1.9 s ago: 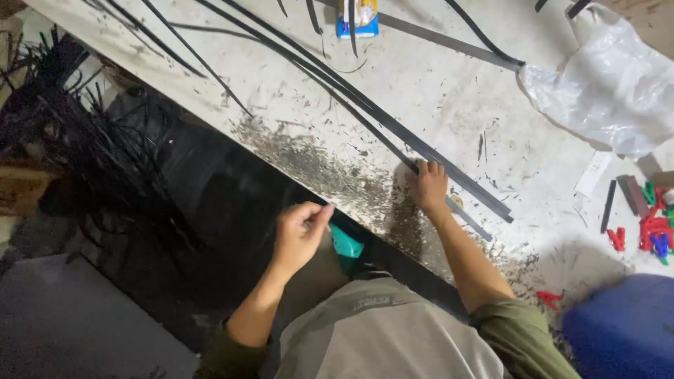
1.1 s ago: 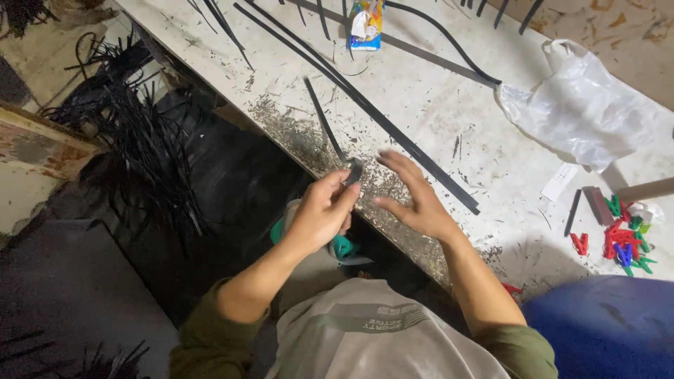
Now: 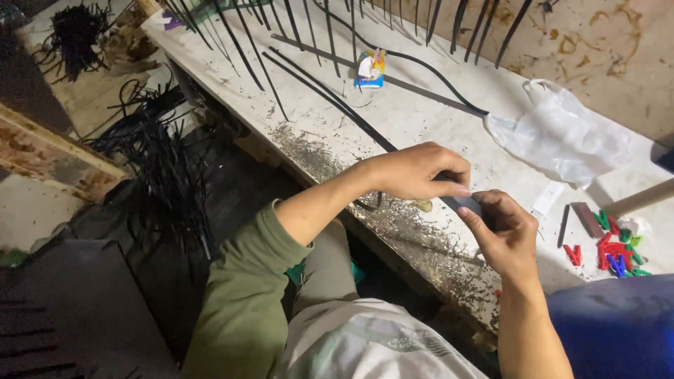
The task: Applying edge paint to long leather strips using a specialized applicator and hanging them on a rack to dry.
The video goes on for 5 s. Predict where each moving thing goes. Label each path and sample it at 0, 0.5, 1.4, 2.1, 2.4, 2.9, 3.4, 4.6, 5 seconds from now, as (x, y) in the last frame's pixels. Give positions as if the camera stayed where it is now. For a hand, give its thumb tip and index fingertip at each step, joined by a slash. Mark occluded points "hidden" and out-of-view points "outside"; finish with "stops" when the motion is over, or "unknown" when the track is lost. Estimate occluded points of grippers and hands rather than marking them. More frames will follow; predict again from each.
long black leather strip: (459, 202) (461, 203) (572, 251) outside outside outside outside outside outside
left hand: (468, 193)/(459, 196) (456, 187)/(459, 183) (561, 226)/(566, 224) outside outside outside outside outside outside
right hand: (457, 212)/(468, 201) (474, 232)/(480, 228) (630, 347)/(637, 343) outside outside outside outside outside outside

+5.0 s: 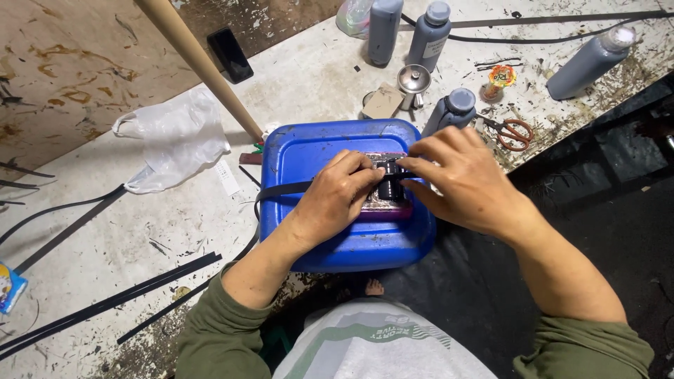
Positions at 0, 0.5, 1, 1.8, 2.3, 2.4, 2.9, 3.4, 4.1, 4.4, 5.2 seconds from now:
long black leather strip: (280, 189) (280, 191) (282, 187) (284, 187) (287, 186) (288, 185) (288, 186) (291, 185) (407, 175) (412, 175) (393, 176)
right hand: (407, 181)/(405, 166) (412, 171)/(418, 171) (455, 171)/(454, 171) (393, 168)/(403, 172) (446, 166)/(447, 168) (458, 168)/(458, 170) (464, 177)/(473, 162) (399, 170)/(406, 170) (479, 174)/(489, 174) (497, 183)/(507, 185) (404, 172)/(410, 175)

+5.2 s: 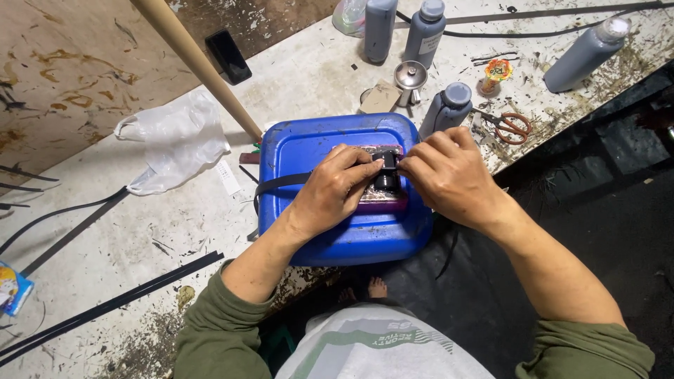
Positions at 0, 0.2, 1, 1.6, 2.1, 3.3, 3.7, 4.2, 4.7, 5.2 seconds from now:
long black leather strip: (390, 168) (402, 168) (448, 174) (387, 170) (413, 172) (397, 171) (390, 169) (431, 175) (468, 179) (392, 171)
right hand: (400, 164)/(406, 167) (427, 163)/(429, 166) (506, 177)/(514, 182) (393, 167)/(396, 167) (433, 167)/(437, 169) (412, 176)/(407, 168) (392, 167)/(400, 171) (458, 173)/(460, 173) (497, 181)/(505, 184) (402, 170)/(402, 165)

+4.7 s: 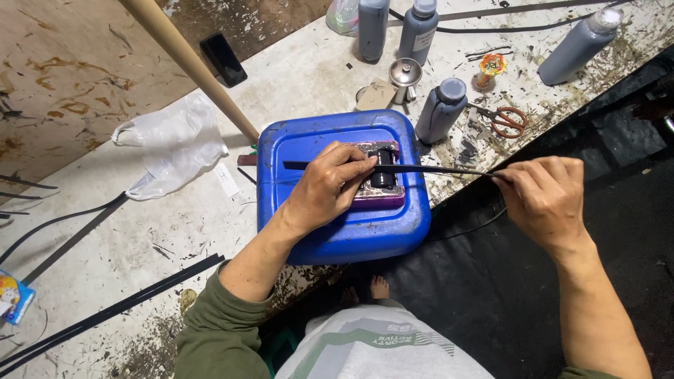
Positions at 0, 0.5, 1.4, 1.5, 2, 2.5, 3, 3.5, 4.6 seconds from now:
long black leather strip: (463, 171) (388, 164) (409, 169) (415, 169) (440, 171) (452, 168) (470, 172) (500, 170) (472, 178)
left hand: (371, 170)/(379, 159) (367, 171)/(375, 169) (368, 173)/(378, 168) (367, 173)/(379, 169) (360, 176)/(383, 169) (356, 184)/(390, 157) (364, 188)/(400, 167) (315, 176)/(330, 132) (225, 192)/(248, 186)
right hand: (493, 171)/(501, 175) (398, 164)/(397, 159) (420, 163)/(426, 165) (431, 164)/(434, 166) (460, 168)/(460, 168) (469, 163)/(480, 168) (487, 165)/(500, 169) (514, 169)/(522, 172) (484, 177)/(494, 179)

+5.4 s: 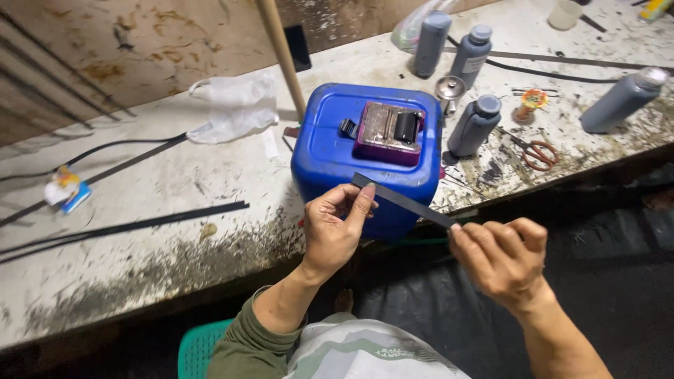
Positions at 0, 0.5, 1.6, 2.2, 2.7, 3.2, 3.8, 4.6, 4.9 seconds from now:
long black leather strip: (421, 210) (375, 276) (191, 362) (165, 364) (157, 371) (143, 370) (99, 375) (83, 360) outside
left hand: (371, 187)/(374, 201) (315, 255)/(329, 269) (118, 358)/(134, 360) outside outside outside outside outside outside
right hand: (451, 233)/(451, 233) (389, 289)/(397, 287) (212, 329)/(207, 343) (186, 342)/(194, 353) (155, 357)/(174, 364) (146, 353)/(163, 359) (158, 342)/(174, 343) (163, 310)/(156, 312) (165, 336)/(178, 318)

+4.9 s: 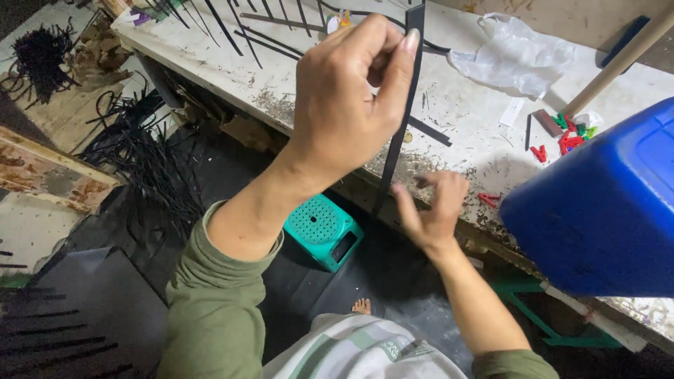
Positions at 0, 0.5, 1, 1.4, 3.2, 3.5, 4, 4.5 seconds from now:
long black leather strip: (396, 147) (398, 162) (389, 130) (336, 146) outside outside outside outside
left hand: (413, 41)/(397, 71) (406, 28)/(386, 60) outside/(326, 36) (225, 5)/(225, 43) (273, 7)/(283, 26) outside/(281, 1) outside unknown
right hand: (399, 181)/(415, 178) (389, 179)/(414, 185) (424, 206)/(432, 215) (462, 186)/(465, 191) outside outside outside outside

